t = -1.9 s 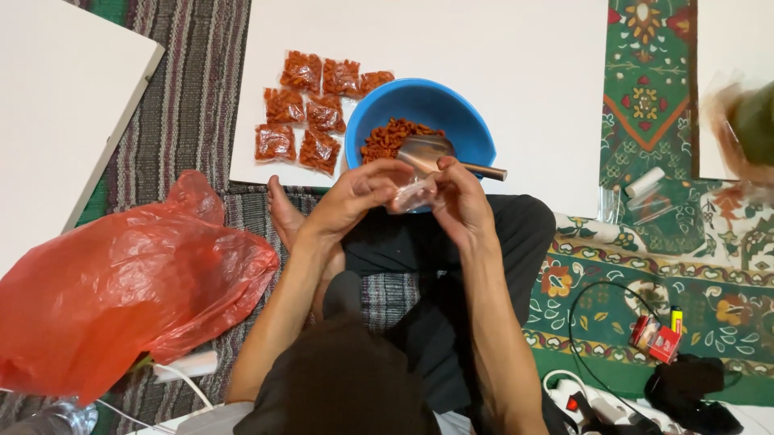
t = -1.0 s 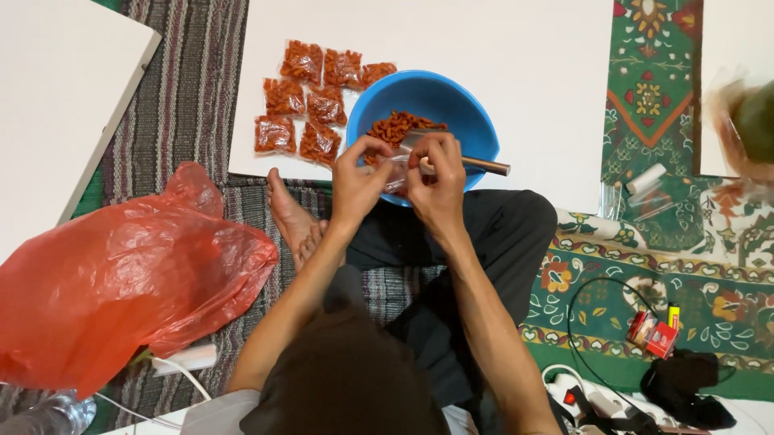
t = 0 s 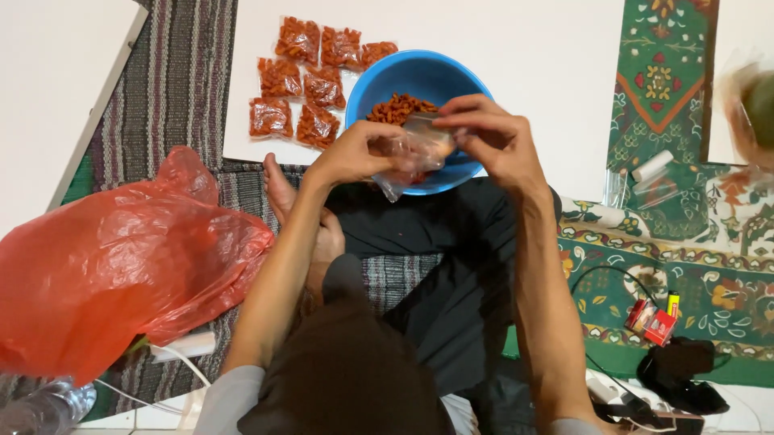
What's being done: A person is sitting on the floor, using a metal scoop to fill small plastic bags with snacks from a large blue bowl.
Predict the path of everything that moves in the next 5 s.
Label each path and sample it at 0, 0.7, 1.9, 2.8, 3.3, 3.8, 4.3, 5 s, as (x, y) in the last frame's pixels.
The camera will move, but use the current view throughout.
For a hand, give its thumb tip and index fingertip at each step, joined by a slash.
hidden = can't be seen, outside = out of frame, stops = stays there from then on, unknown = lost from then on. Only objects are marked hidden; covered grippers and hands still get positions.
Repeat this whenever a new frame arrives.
small clear plastic bag: (411, 155) (360, 144) (379, 131) (410, 146) (413, 140) (411, 140) (388, 121) (352, 80)
metal scoop: (435, 134) (427, 122) (477, 93) (472, 86) (471, 86) (473, 89) (465, 102) (437, 138)
left hand: (403, 167)/(409, 145) (367, 148)/(352, 144) (385, 144)/(385, 121) (425, 161)/(429, 130) (426, 161)/(428, 122) (428, 158)/(432, 123) (413, 139)/(416, 113) (360, 75)/(385, 58)
right hand: (456, 140)/(440, 125) (442, 118)/(429, 99) (508, 87)/(499, 56) (489, 46)/(465, 39) (484, 31)/(466, 33) (492, 43)/(476, 41) (497, 98)/(484, 67) (461, 139)/(449, 107)

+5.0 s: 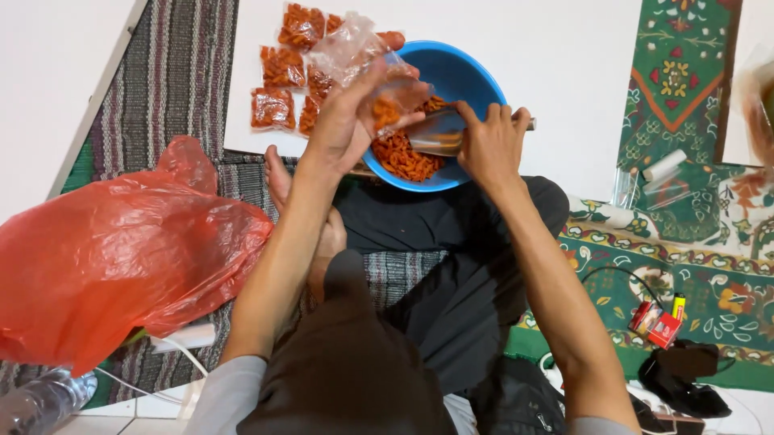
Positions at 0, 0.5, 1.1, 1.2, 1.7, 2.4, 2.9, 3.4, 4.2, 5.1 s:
small clear plastic bag: (363, 70) (346, 85) (352, 77) (363, 82) (415, 142) (416, 144) (421, 136) (420, 131) (417, 106) (458, 114)
metal scoop: (447, 132) (442, 128) (456, 126) (464, 122) (505, 81) (497, 93) (500, 90) (508, 88) (470, 133) (470, 133)
left hand: (372, 65)/(399, 47) (370, 87)/(380, 80) (366, 80)/(378, 71) (378, 93)/(378, 77) (426, 156)/(436, 128) (430, 148)/(429, 140) (428, 158)/(436, 120) (425, 158)/(435, 115) (431, 109)/(440, 89) (428, 143)/(427, 127)
right hand: (473, 133)/(462, 99) (462, 122)/(450, 95) (484, 116)/(467, 98) (500, 115)/(481, 93) (551, 56)/(529, 22) (527, 51)/(503, 37) (538, 59)/(514, 39) (547, 73)/(527, 49) (420, 163)/(442, 103) (424, 164)/(443, 137)

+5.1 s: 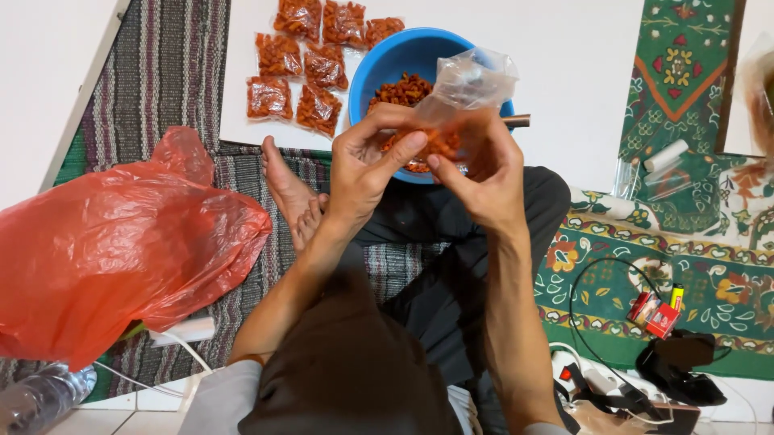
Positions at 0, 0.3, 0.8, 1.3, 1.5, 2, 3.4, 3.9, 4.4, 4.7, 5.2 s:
small clear plastic bag: (457, 106) (442, 116) (443, 115) (450, 113) (453, 125) (455, 121) (458, 126) (448, 115) (441, 115) (424, 130) (431, 158)
left hand: (426, 136)/(426, 120) (421, 135)/(419, 120) (417, 129)/(406, 113) (420, 127)/(418, 118) (422, 128)/(419, 117) (425, 141)/(409, 136) (417, 139)/(406, 131) (412, 136)/(398, 111) (434, 154)/(424, 134) (431, 161)/(437, 160) (436, 182)/(430, 176)
right hand: (422, 158)/(443, 130) (430, 152)/(446, 137) (441, 150)/(453, 134) (422, 148)/(432, 138) (424, 150)/(438, 140) (430, 144)/(441, 136) (428, 149)/(439, 132) (429, 156)/(443, 130) (446, 147)/(456, 145) (441, 164)/(455, 141) (436, 170)/(447, 162)

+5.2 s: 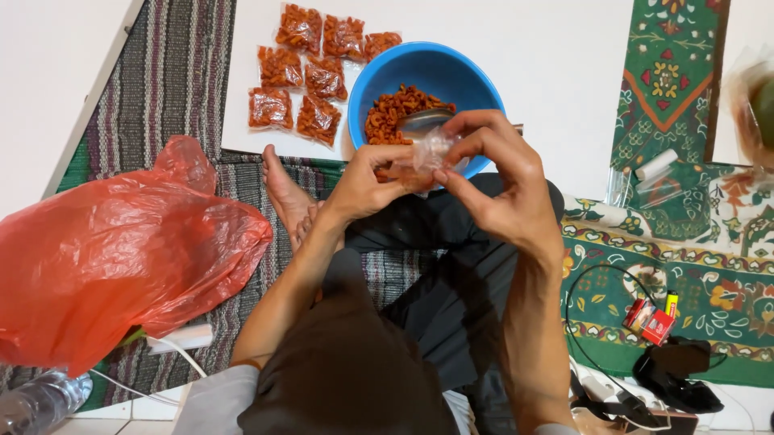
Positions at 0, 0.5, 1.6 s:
small clear plastic bag: (426, 162) (425, 194) (385, 153)
left hand: (431, 186)/(425, 179) (431, 216)/(440, 190) (386, 162)/(390, 138)
right hand: (431, 173)/(441, 166) (461, 169)/(440, 163) (451, 134)/(464, 100)

